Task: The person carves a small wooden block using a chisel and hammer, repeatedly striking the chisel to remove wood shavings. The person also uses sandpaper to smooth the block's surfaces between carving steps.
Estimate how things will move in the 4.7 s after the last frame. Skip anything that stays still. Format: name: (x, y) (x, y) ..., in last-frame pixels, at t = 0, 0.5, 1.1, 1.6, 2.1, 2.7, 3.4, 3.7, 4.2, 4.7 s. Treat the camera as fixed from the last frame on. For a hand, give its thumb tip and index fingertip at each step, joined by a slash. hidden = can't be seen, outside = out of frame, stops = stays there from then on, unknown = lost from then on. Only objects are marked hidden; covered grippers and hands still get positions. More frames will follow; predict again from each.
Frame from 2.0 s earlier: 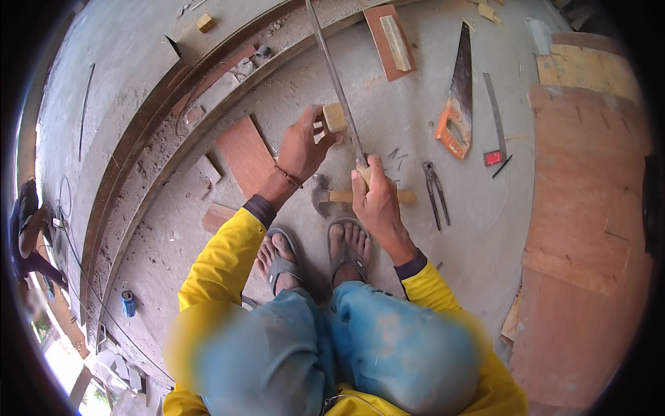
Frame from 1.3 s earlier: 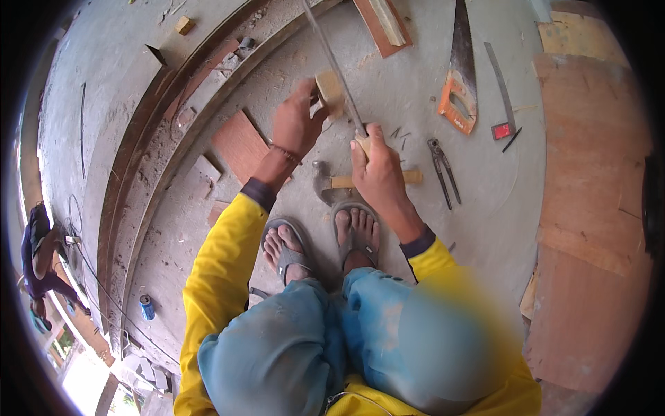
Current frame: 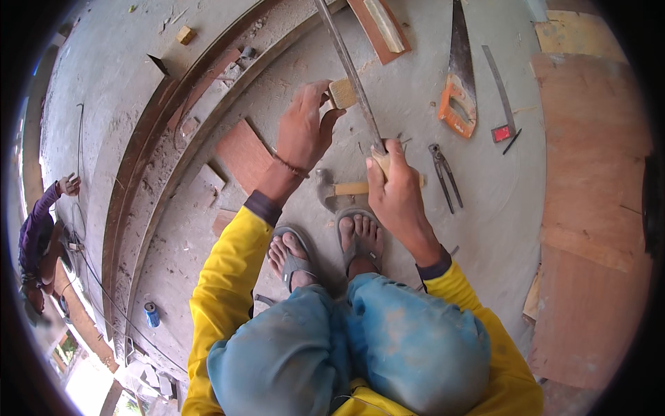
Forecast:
machete with wooden handle: (359, 88) (348, 86) (361, 77) (448, 75) (363, 101) (345, 107) (337, 118) (342, 135) (344, 138) (351, 97)
small wooden block: (343, 94) (337, 92) (348, 90) (392, 56) (358, 110) (339, 103) (320, 119) (314, 128) (322, 152) (306, 112)
left hand: (336, 114)/(327, 90) (335, 120)/(328, 88) (258, 99)/(249, 87) (228, 113)/(226, 100) (231, 115)/(224, 101) (347, 123)/(329, 95) (322, 125)/(303, 107) (311, 140)/(294, 122) (310, 141)/(314, 139) (311, 128)/(298, 101)
right hand: (369, 159)/(379, 147) (362, 158)/(373, 146) (376, 150)/(389, 137) (387, 159)/(399, 149) (380, 169)/(391, 160) (361, 169)/(373, 161) (358, 177)/(369, 164) (356, 191)/(358, 194) (363, 201)/(365, 199) (363, 179)/(368, 169)

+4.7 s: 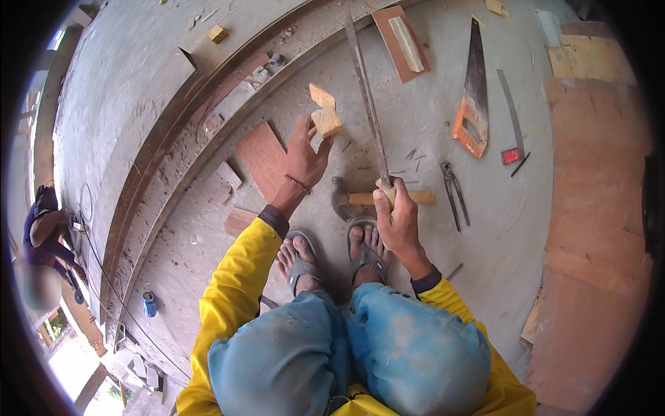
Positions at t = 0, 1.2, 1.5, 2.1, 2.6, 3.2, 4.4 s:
machete with wooden handle: (371, 112) (360, 91) (341, 90) (352, 101) (337, 101) (333, 103) (380, 92)
small wooden block: (327, 123) (347, 99) (336, 107) (339, 122) (336, 120) (329, 123) (348, 103)
left hand: (330, 138)/(320, 111) (347, 116)/(336, 93) (339, 120)/(329, 103) (341, 133)/(329, 113) (340, 133)/(329, 115) (338, 135)/(325, 119) (282, 142)/(254, 126)
right hand: (376, 192)/(382, 182) (366, 171)/(379, 165) (357, 168)/(369, 162) (372, 181)/(382, 168) (362, 173)/(373, 165) (358, 173)/(363, 169) (366, 171)/(378, 162)

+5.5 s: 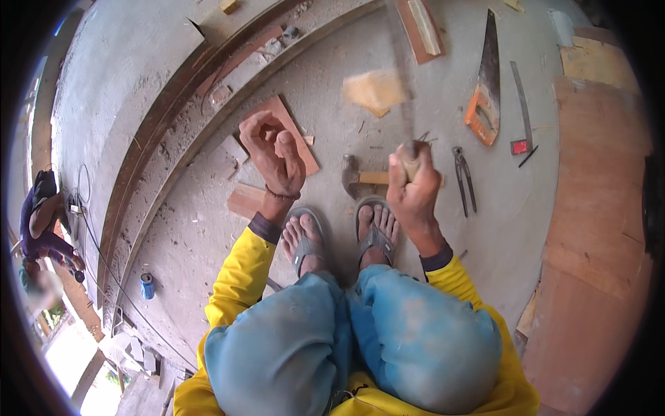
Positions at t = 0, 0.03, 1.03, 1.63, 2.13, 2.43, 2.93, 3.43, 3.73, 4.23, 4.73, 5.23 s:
machete with wooden handle: (403, 83) (420, 81) (353, 119) (339, 116) (341, 116) (362, 102) (397, 108) (421, 103) (354, 126) stops
small wooden block: (374, 89) (381, 87) (341, 132) (335, 124) (337, 130) (335, 131) (339, 135) (340, 137) (343, 139) (343, 137) (338, 127) (340, 127)
left hand: (288, 123)/(270, 104) (287, 129)/(267, 110) (349, 146)/(332, 117) (338, 136)/(320, 112) (331, 139)/(321, 126) (324, 136)/(317, 128) (329, 138)/(320, 136) (335, 141)/(328, 132) (335, 140)/(327, 134) (335, 137)/(329, 132) (326, 128)/(322, 122) (328, 126)/(323, 121)
right hand: (387, 154)/(398, 148) (387, 158)/(399, 150) (365, 185)/(367, 184) (371, 187)/(380, 175) (371, 188)/(380, 175) (377, 185)/(385, 174) (381, 181)/(387, 171) (390, 186)/(395, 176) (379, 187)/(381, 183) (376, 182)/(380, 175) (378, 184)/(381, 184) (383, 178)/(387, 173)

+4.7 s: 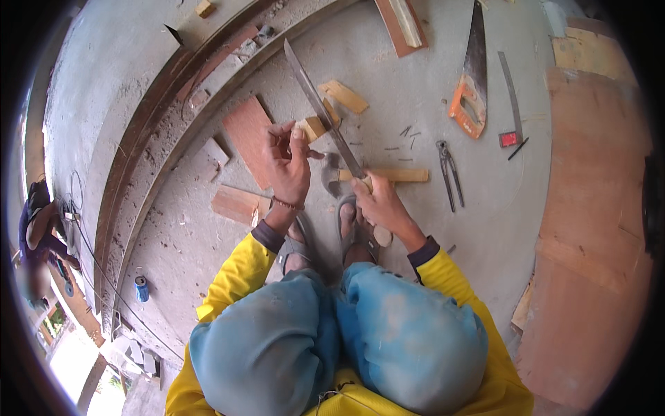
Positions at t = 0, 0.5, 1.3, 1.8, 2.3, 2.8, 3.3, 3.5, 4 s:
machete with wooden handle: (330, 125) (332, 125) (338, 128) (336, 127) (337, 124) (341, 127) (340, 129) (336, 118) (342, 117)
small wooden block: (311, 128) (314, 128) (321, 129) (314, 126) (319, 126) (319, 128) (322, 127) (314, 132) (319, 146)
left hand: (299, 129)/(295, 124) (301, 127)/(296, 123) (304, 129)/(300, 125) (297, 125)/(296, 123) (302, 134)/(300, 130) (305, 132)/(300, 127) (330, 135)/(305, 113) (321, 144)/(295, 121) (331, 162)/(303, 143)
right hand: (356, 183)/(360, 182) (360, 177)/(366, 171) (362, 184)/(370, 180) (361, 182)/(369, 181) (359, 189)/(366, 189) (362, 182)/(368, 178) (362, 185)/(375, 182) (362, 188)/(373, 185) (369, 192)/(377, 186)

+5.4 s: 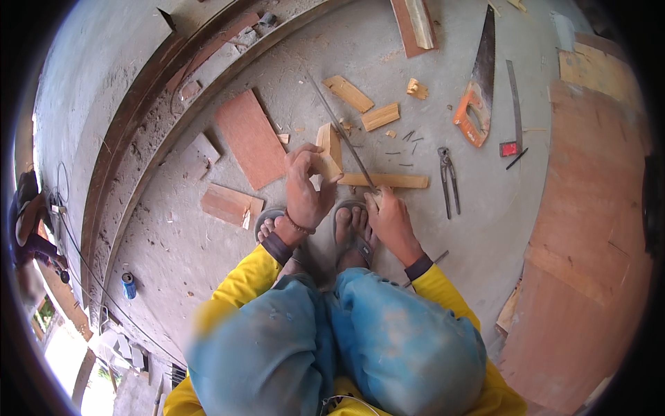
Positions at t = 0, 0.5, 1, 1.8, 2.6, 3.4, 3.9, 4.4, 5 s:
machete with wooden handle: (346, 140) (342, 143) (344, 135) (342, 134) (343, 123) (355, 154) (326, 151) (325, 123) (340, 142)
small wooden block: (327, 152) (323, 150) (322, 157) (324, 152) (325, 152) (296, 119) (305, 153) (307, 144) (311, 141)
left hand: (338, 174)/(311, 150) (330, 169)/(303, 146) (333, 180)/(308, 159) (333, 173)/(310, 152) (330, 172)/(308, 151) (288, 120)/(305, 119) (281, 136)/(304, 143) (305, 153)/(295, 137) (310, 150)/(297, 138)
right hand: (366, 197)/(376, 192) (367, 200)/(376, 194) (366, 202)/(374, 197) (367, 200)/(376, 195) (370, 202)/(379, 196) (374, 210)/(384, 202) (362, 206)/(373, 198) (358, 202)/(369, 195) (362, 200)/(372, 195)

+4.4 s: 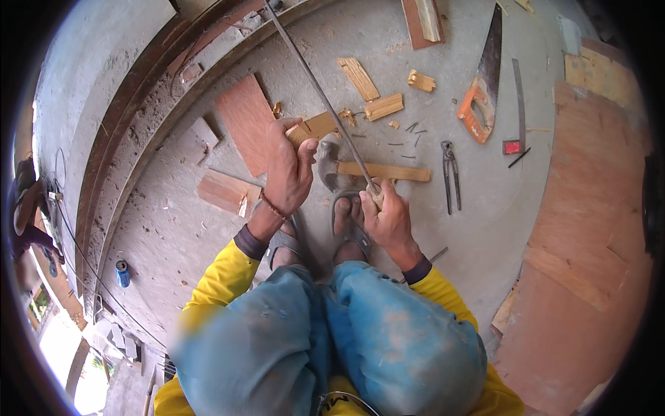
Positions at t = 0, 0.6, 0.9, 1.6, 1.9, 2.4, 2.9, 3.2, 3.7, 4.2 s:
machete with wooden handle: (330, 109) (345, 130) (344, 128) (343, 109) (349, 103) (343, 137) (345, 133) (359, 101) (348, 138) (347, 136)
small wooden block: (312, 129) (315, 126) (321, 127) (320, 127) (316, 128) (314, 126) (313, 116) stops
left hand: (309, 138)/(299, 122) (314, 135)/(302, 122) (318, 136)/(304, 124) (313, 134)/(303, 120) (316, 136)/(303, 122) (312, 132)/(300, 120) (306, 110)/(297, 105) (301, 107)/(293, 107) (305, 113)/(295, 106) (301, 106)/(292, 103)

